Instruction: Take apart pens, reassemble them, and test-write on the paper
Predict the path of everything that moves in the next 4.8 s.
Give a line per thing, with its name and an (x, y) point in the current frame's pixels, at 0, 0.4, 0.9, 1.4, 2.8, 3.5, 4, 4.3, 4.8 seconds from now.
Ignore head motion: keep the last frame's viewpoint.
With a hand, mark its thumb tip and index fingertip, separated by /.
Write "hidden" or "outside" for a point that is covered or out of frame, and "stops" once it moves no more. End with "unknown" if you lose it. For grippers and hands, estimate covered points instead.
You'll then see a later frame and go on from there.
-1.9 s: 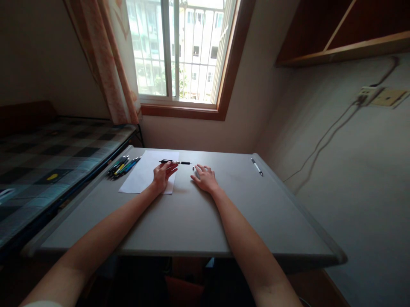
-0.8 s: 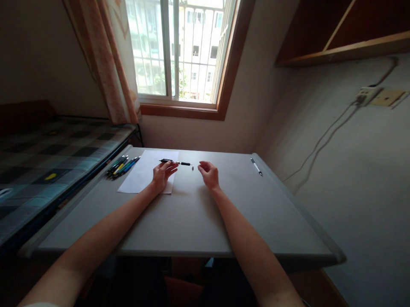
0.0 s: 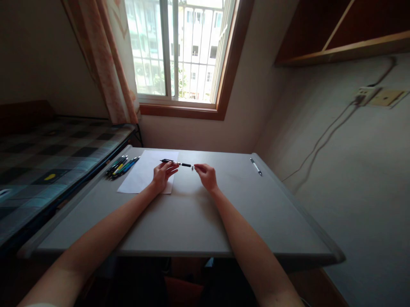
right hand: (195, 167)/(193, 166) (193, 168)/(194, 167) (193, 168)/(193, 167) (193, 167)/(194, 164) (188, 175)/(190, 166) (194, 171)/(191, 168) (195, 167)/(196, 167) (193, 167)/(194, 167) (192, 168)/(192, 167)

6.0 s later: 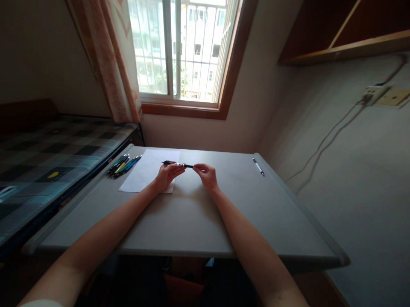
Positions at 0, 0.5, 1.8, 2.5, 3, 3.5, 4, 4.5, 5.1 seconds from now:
right hand: (193, 168)/(193, 166) (194, 167)/(194, 166) (197, 165)/(195, 173) (196, 166)/(194, 173) (193, 169)/(194, 166) (196, 166)/(193, 173) stops

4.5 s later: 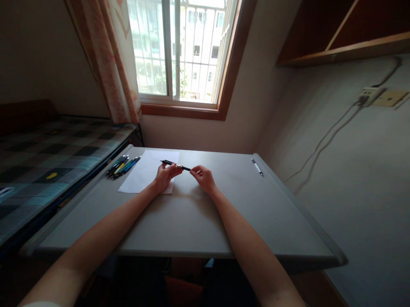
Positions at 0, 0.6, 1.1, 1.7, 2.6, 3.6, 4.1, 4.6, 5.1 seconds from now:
black click pen: (177, 165) (177, 165) (178, 165) (177, 166) (179, 166) (182, 168) (201, 162) (198, 165) (197, 164)
left hand: (177, 165)/(175, 164) (178, 165)/(175, 164) (178, 165)/(175, 164) (177, 164)/(175, 165) (177, 164)/(176, 162) (176, 163)/(172, 156) (188, 175)/(188, 168) (185, 171)/(184, 169) (184, 171)/(183, 169)
right hand: (191, 172)/(192, 173) (190, 173)/(191, 173) (191, 171)/(191, 177) (188, 174)/(190, 176) (188, 175)/(189, 177) (186, 176)/(186, 176) (188, 169)/(191, 166) (206, 157)/(198, 161) (219, 157)/(200, 160)

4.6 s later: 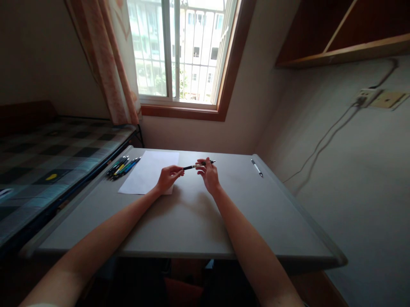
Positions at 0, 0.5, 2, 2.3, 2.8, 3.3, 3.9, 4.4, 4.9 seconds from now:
black click pen: (198, 165) (197, 165) (205, 165) (204, 165) (206, 166) stops
left hand: (185, 172)/(184, 170) (184, 172)/(183, 169) (185, 174)/(184, 173) (185, 174)/(184, 173) (185, 174)/(184, 173) (185, 174)/(184, 173) (185, 174)/(184, 173) (172, 167)/(170, 162) (171, 172)/(167, 168)
right hand: (206, 158)/(198, 162) (219, 157)/(200, 161) (227, 159)/(212, 165) (227, 159)/(211, 165) (225, 161)/(215, 165) (228, 160)/(214, 166) (226, 160)/(215, 164) (226, 157)/(214, 164) (213, 159)/(211, 162)

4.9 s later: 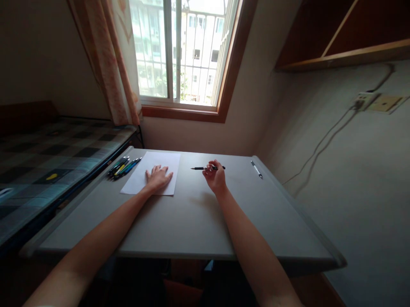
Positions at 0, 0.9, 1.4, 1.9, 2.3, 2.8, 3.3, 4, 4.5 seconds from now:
black click pen: (208, 168) (217, 161) (224, 164) (222, 166) (215, 158) (207, 167) stops
white sheet of paper: (152, 173) (188, 188) (196, 197) (201, 207) stops
small silver pen tip cone: (193, 169) (205, 155) (211, 158) (208, 163) (201, 160) (196, 171) hidden hidden hidden
left hand: (172, 173)/(168, 169) (183, 178)/(182, 175) (187, 184)/(188, 176) (191, 193)/(193, 183) stops
right hand: (214, 160)/(212, 164) (227, 159)/(219, 160) (224, 162)/(221, 160) (218, 162)/(216, 162) (206, 155)/(204, 158) (198, 169)/(198, 169) stops

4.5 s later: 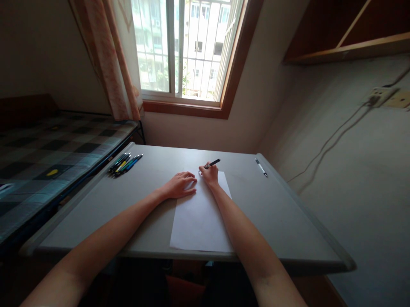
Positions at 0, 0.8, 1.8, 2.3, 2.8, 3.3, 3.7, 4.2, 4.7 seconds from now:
black click pen: (209, 165) (209, 166) (210, 166) (215, 165) (212, 166) (212, 165) (212, 166) (219, 165) (209, 168)
right hand: (202, 167)/(203, 169) (203, 167)/(203, 169) (203, 167)/(204, 170) (206, 166)/(206, 169) (204, 168)/(204, 169) (204, 167)/(205, 170) (205, 167)/(205, 169) (210, 161)/(210, 162) (203, 168)/(203, 171)

